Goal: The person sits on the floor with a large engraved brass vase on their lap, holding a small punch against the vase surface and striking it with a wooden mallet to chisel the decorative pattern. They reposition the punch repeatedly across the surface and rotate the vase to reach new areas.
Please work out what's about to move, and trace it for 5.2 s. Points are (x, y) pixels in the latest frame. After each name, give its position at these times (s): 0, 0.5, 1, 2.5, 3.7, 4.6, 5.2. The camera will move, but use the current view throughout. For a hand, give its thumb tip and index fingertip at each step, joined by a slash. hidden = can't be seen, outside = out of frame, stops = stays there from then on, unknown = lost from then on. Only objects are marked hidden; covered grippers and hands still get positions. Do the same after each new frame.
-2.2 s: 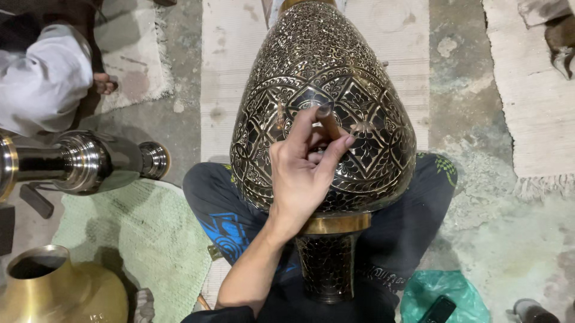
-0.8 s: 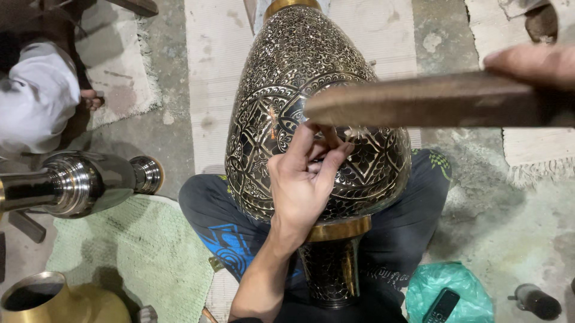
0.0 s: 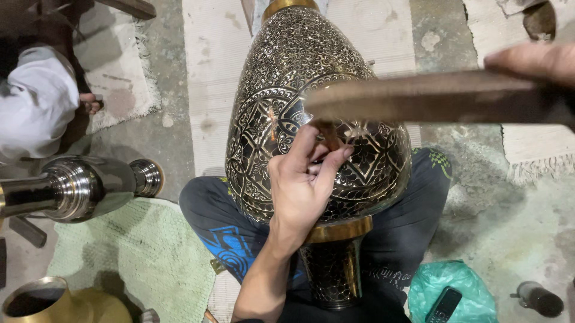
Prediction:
small punch with orange handle: (330, 135) (329, 133) (332, 121) (314, 163) hidden (320, 160) (320, 157)
flat wooden mallet stick: (440, 99) (431, 89) (443, 91) (421, 112) (411, 139) (401, 117) (416, 115)
left hand: (343, 148)/(333, 124) (340, 148)/(332, 127) (342, 141)/(336, 107) (336, 162)/(320, 152) (336, 168)/(322, 163) (340, 165)/(326, 154) (341, 162)/(329, 149)
right hand: (495, 96)/(473, 63) (504, 96)/(483, 68) (506, 109)/(469, 75) (484, 114)/(450, 85) (477, 115)/(446, 85) (500, 125)/(469, 93) (491, 125)/(454, 89)

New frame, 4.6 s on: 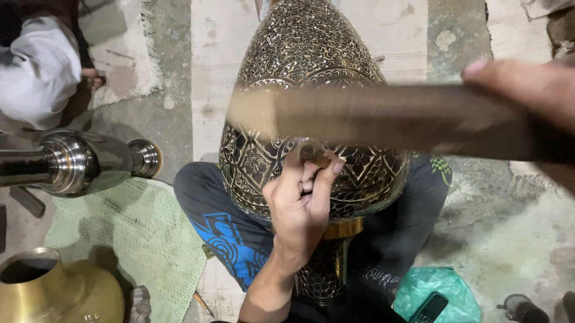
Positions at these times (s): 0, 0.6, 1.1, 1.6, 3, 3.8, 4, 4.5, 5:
small punch with orange handle: (315, 156) (316, 154) hidden hidden hidden hidden hidden (309, 175) (302, 170)
flat wooden mallet stick: (404, 118) (421, 118) (416, 135) (419, 141) (398, 167) (386, 161) (385, 158) (406, 155) (392, 134)
left hand: (335, 163)/(322, 150) (336, 160)/(326, 146) (332, 158)/(321, 150) (328, 161)/(315, 154) (323, 180)/(316, 186) (325, 175)/(316, 186) (324, 175)/(316, 184) (323, 175)/(313, 173) (324, 170)/(314, 161)
right hand: (506, 136)/(478, 99) (496, 135)/(463, 94) (502, 105)/(470, 71) (505, 120)/(474, 81) (481, 180)/(439, 138) (485, 168)/(443, 126) (485, 166)/(450, 135) (491, 162)/(458, 130) (488, 149)/(461, 101)

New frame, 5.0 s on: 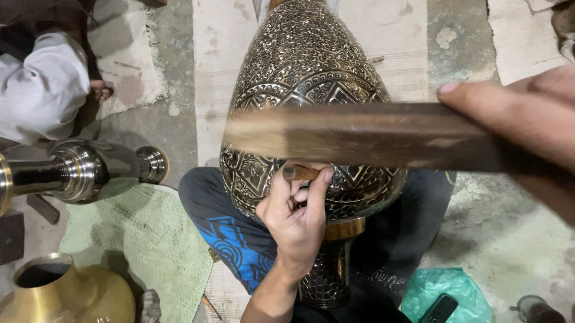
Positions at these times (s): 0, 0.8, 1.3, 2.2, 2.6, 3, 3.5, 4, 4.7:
small punch with orange handle: (302, 173) (307, 173) (306, 181) hidden hidden hidden hidden hidden (297, 154)
flat wooden mallet stick: (391, 135) (371, 134) (414, 133) (373, 175) (378, 168) (406, 174) (377, 176) (416, 175) (459, 137)
left hand: (324, 172)/(313, 164) (325, 176)/(314, 174) (328, 175)/(318, 166) (322, 187)/(313, 191) (320, 185)/(313, 191) (319, 190)/(314, 191) (323, 188)/(316, 196) (325, 189)/(319, 191) (325, 165)/(314, 155)
right hand: (489, 148)/(459, 99) (485, 151)/(445, 112) (492, 139)/(451, 104) (451, 177)/(415, 140) (473, 180)/(447, 124) (479, 182)/(441, 147) (480, 188)/(437, 149) (488, 189)/(452, 146) (481, 163)/(507, 138)

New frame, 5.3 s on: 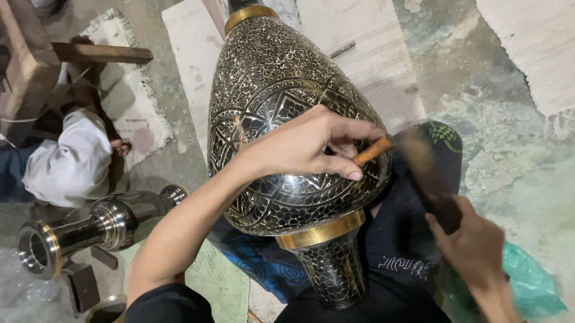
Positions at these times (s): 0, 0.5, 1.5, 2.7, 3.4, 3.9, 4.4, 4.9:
small punch with orange handle: (372, 152) (377, 168) (373, 173) (373, 179) (373, 163) stops
flat wooden mallet stick: (429, 179) (458, 193) (442, 204) (501, 206) (497, 183) (459, 201) (443, 205) (499, 180)
left hand: (361, 182)/(387, 138) (361, 189)/(390, 154) (353, 195)/(386, 169) (353, 204)/(388, 176) (359, 191)/(388, 157) (358, 193)/(386, 164) stops
right hand: (431, 217)/(449, 200) (454, 224)/(468, 206) (450, 234)/(473, 215) (458, 242)/(472, 216) (459, 221)/(484, 205) (462, 233)/(489, 214) (467, 247)/(458, 216) (463, 241)/(496, 220)

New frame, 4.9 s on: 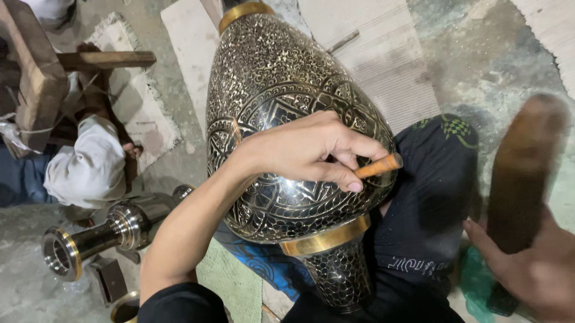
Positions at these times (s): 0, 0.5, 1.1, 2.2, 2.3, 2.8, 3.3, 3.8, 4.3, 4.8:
small punch with orange handle: (377, 167) (377, 158) (377, 157) (375, 152) (375, 152) (375, 153) (375, 153) (376, 150) (375, 146) (368, 138)
flat wooden mallet stick: (523, 172) (454, 184) (492, 190) (500, 177) (461, 181) (526, 156) (491, 181) (462, 178) (473, 167) (440, 174)
left hand: (361, 195)/(391, 167) (363, 185)/(387, 154) (363, 188)/(377, 168) (365, 180)/(386, 148) (364, 181)/(385, 149) (365, 182)/(387, 151) (364, 182)/(379, 158) (369, 176)/(390, 146) (365, 176)/(379, 148) (364, 166)/(376, 120)
right hand: (481, 237)/(519, 215) (463, 234)/(474, 201) (479, 222)/(498, 202) (478, 211)/(500, 184) (475, 216)/(502, 189) (480, 217)/(500, 189) (479, 215)/(495, 190) (475, 212)/(487, 181) (482, 203)/(499, 180) (464, 220)/(467, 178)

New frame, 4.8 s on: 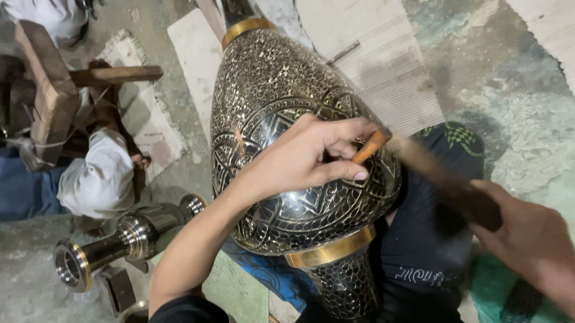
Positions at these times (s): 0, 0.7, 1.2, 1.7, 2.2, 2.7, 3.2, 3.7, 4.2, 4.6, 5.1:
small punch with orange handle: (370, 148) (375, 149) (375, 151) (375, 150) (376, 148) (372, 140) (339, 129) (348, 147) stops
flat wooden mallet stick: (447, 181) (509, 176) (531, 153) (488, 170) (511, 172) (519, 160) (445, 173) (438, 173) (542, 79) (501, 89) (479, 113)
left hand: (367, 176)/(378, 130) (371, 181)/(385, 132) (371, 181)/(387, 138) (372, 178)/(390, 141) (373, 178)/(388, 144) (367, 168)/(379, 128) (354, 157)/(352, 126) (357, 169)/(345, 130) (359, 169)/(348, 132) stops
right hand: (473, 228)/(475, 185) (498, 203)/(528, 181) (497, 210)/(512, 180) (499, 207)/(510, 181) (501, 200)/(536, 169) (487, 180)/(502, 174) (486, 204)/(487, 173) (474, 206)/(476, 172) (510, 162)/(507, 145) (524, 147)/(523, 116) (523, 154)/(529, 121)

